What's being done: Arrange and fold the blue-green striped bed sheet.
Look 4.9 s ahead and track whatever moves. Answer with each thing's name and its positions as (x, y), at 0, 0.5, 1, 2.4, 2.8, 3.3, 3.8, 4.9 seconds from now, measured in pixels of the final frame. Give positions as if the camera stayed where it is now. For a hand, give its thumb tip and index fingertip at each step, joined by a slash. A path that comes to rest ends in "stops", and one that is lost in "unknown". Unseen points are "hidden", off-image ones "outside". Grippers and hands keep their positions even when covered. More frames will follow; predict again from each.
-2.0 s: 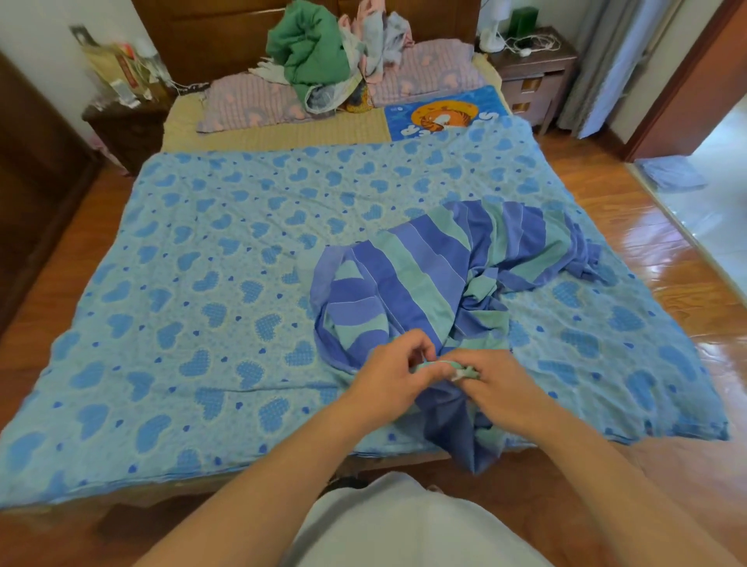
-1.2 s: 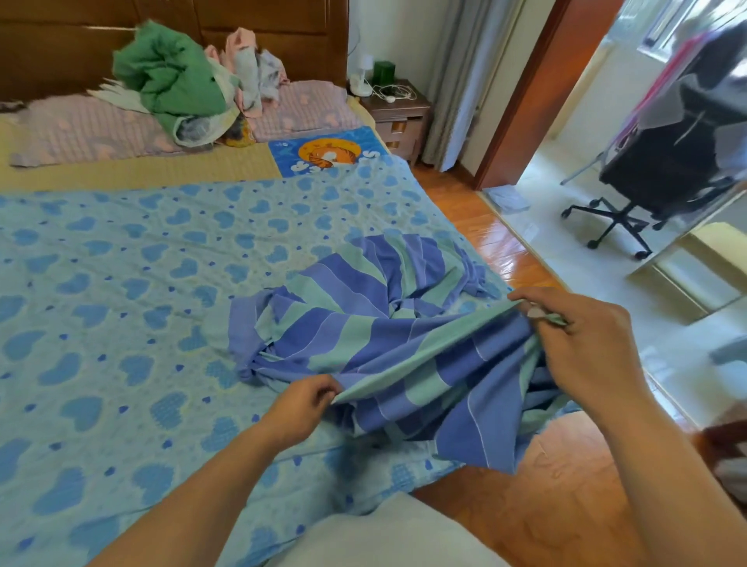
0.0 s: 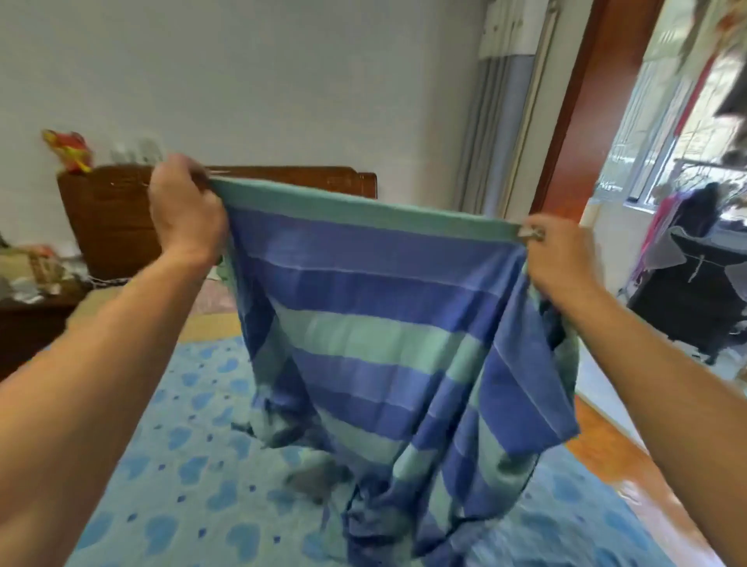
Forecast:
blue-green striped bed sheet: (397, 362) (476, 398) (479, 544) (478, 525) (483, 529) (515, 537) (489, 531) (478, 544)
left hand: (195, 192)/(206, 181) (268, 257)/(284, 256) (343, 561)/outside outside/(445, 556) (449, 559)/(447, 546) (374, 450)/(380, 451) (344, 496)/(348, 486) outside
right hand: (534, 241)/(516, 233) (603, 292)/(594, 267) (606, 540)/(607, 535) (539, 556)/(533, 557) outside (588, 448)/(584, 441) (560, 461)/(556, 459) (545, 525)/(555, 545)

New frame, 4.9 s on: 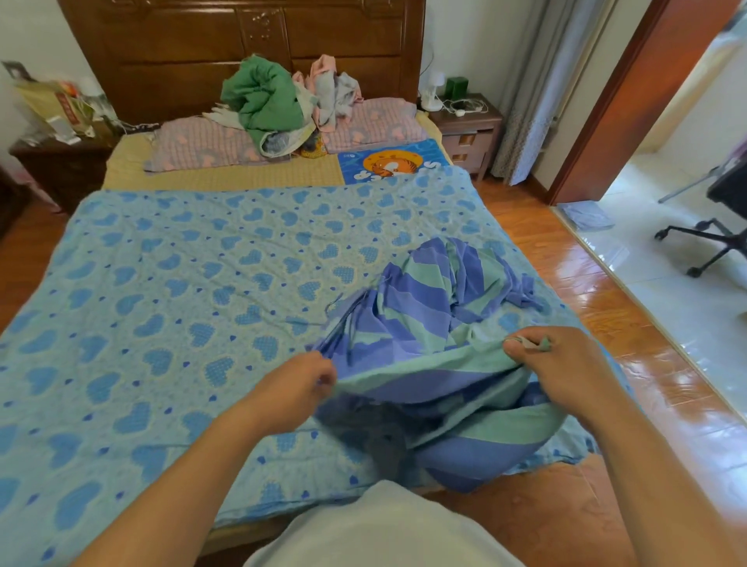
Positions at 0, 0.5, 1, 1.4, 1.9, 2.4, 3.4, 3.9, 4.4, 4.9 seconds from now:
blue-green striped bed sheet: (438, 351) (400, 346) (361, 322) (371, 334) (380, 335) (354, 341) (385, 355) (338, 360) (275, 336) (281, 347)
left hand: (324, 385)/(325, 393) (354, 430)/(348, 436) (356, 402)/(355, 396) (327, 325)/(331, 321) (294, 340)/(301, 333) (306, 348)/(316, 350) (293, 315)/(296, 308) (206, 284)/(206, 281) (286, 396)/(294, 374) (250, 297)/(247, 303)
right hand: (506, 342)/(510, 357) (414, 394)/(404, 380) (363, 394)/(363, 397) (396, 340)/(385, 323) (513, 305)/(482, 313) (351, 372)/(387, 376) (455, 384)/(439, 375) (436, 381)/(430, 394) (288, 344)/(290, 323) (347, 341)/(326, 332)

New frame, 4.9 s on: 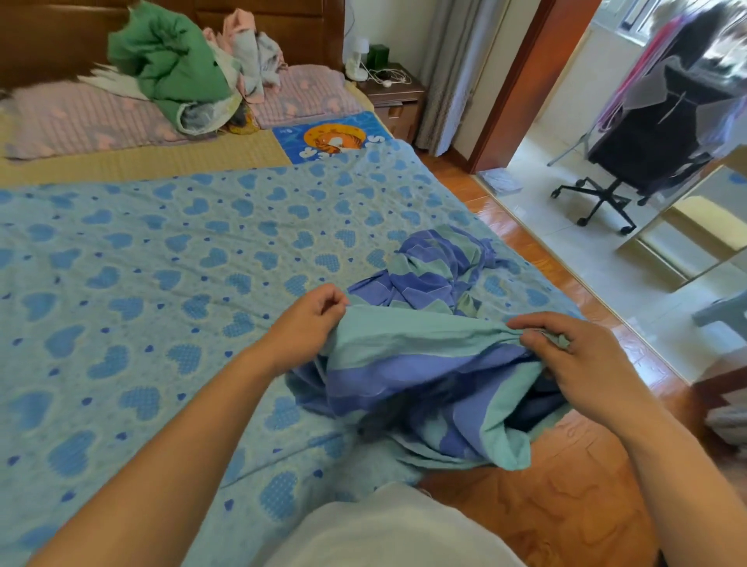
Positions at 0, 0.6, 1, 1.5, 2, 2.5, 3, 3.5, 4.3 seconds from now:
blue-green striped bed sheet: (426, 351) (439, 341) (455, 319) (445, 331) (459, 332) (426, 313) (431, 334) (448, 328) (423, 328)
left hand: (342, 304)/(347, 312) (432, 366)/(428, 368) (444, 333)/(462, 349) (447, 386)/(458, 383) (422, 329)/(413, 327) (441, 359)/(437, 369) (329, 362)/(336, 370) (406, 391)/(397, 374) (223, 233)/(246, 217)
right hand: (521, 331)/(507, 326) (507, 329)/(502, 329) (532, 329)/(530, 325) (533, 318)/(522, 315) (537, 294)/(532, 295) (429, 373)/(422, 334) (501, 281)/(508, 316) (529, 262)/(519, 297) (513, 246)/(533, 276)

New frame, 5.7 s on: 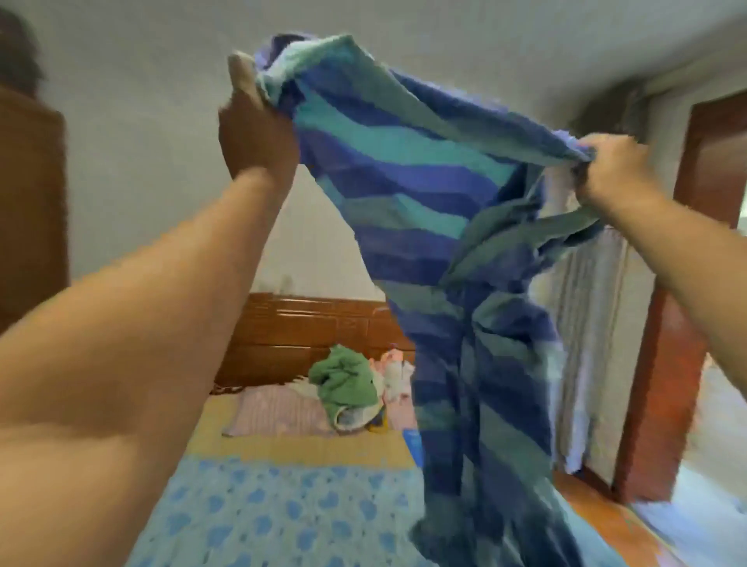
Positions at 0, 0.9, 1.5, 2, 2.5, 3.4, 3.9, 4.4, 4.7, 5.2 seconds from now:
blue-green striped bed sheet: (467, 275) outside outside outside outside outside outside outside outside outside
left hand: (258, 84)/(257, 91) outside outside outside outside outside outside outside outside outside/(394, 566)
right hand: (567, 152)/(563, 160) outside outside outside outside outside outside outside outside outside

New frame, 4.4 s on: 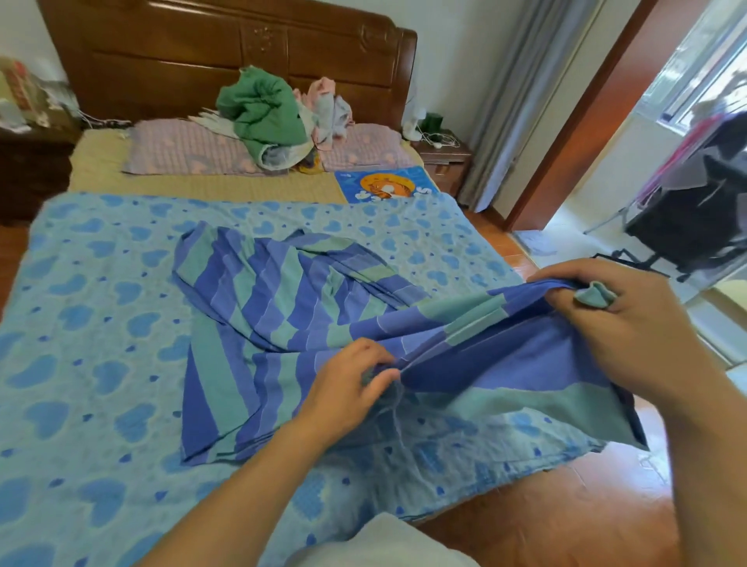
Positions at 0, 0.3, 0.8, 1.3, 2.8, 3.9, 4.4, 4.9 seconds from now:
blue-green striped bed sheet: (373, 327) (376, 330) (357, 315) (374, 314) (337, 339) (337, 349) (352, 334) (330, 334)
left hand: (396, 369)/(393, 367) (340, 324)/(334, 330) (314, 232)/(326, 227) (356, 320)/(376, 302) (335, 444)/(323, 419) (345, 415)/(354, 416) (354, 389)/(360, 371) (286, 390)/(275, 394)
right hand: (553, 294)/(529, 285) (526, 303)/(510, 303) (520, 313)/(502, 307) (527, 267)/(514, 259) (519, 245)/(516, 243) (511, 310)/(498, 304) (532, 250)/(520, 236) (503, 248)/(493, 242)

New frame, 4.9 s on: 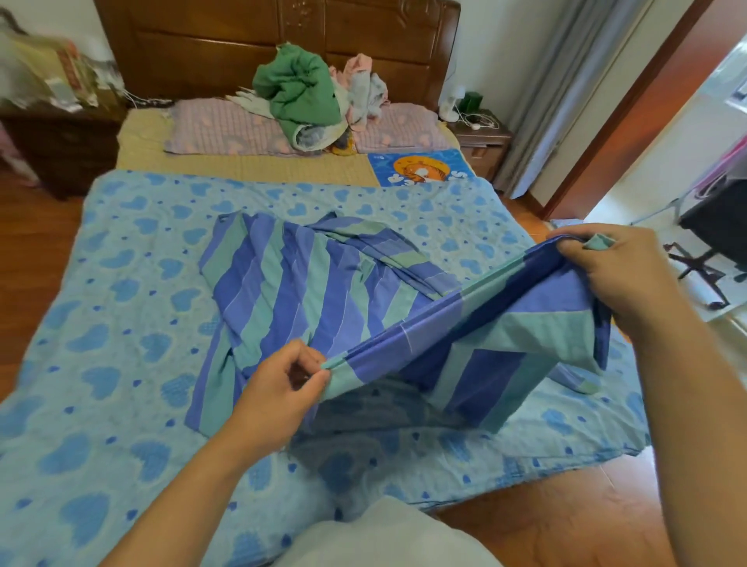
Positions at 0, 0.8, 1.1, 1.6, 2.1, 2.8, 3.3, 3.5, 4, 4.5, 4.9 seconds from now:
blue-green striped bed sheet: (373, 321) (362, 310) (351, 310) (341, 314) (400, 291) (387, 302) (374, 305) (377, 301) (398, 303) (399, 303) (404, 299)
left hand: (327, 374)/(318, 378) (335, 368)/(347, 342) (336, 367)/(334, 360) (324, 367)/(328, 363) (313, 346)/(312, 360) (382, 340)/(380, 340) (263, 264)/(268, 260) (267, 293)/(276, 277) (358, 404)/(367, 398) (339, 339)/(340, 336) (271, 266)/(280, 264)
right hand: (561, 240)/(550, 234) (372, 378)/(395, 384) (380, 354)/(368, 351) (425, 326)/(420, 343) (607, 187)/(584, 193) (516, 216)/(498, 227) (504, 239)/(491, 245) (530, 209)/(515, 217) (549, 198)/(533, 208) (549, 199)/(531, 209) (543, 212)/(531, 222)

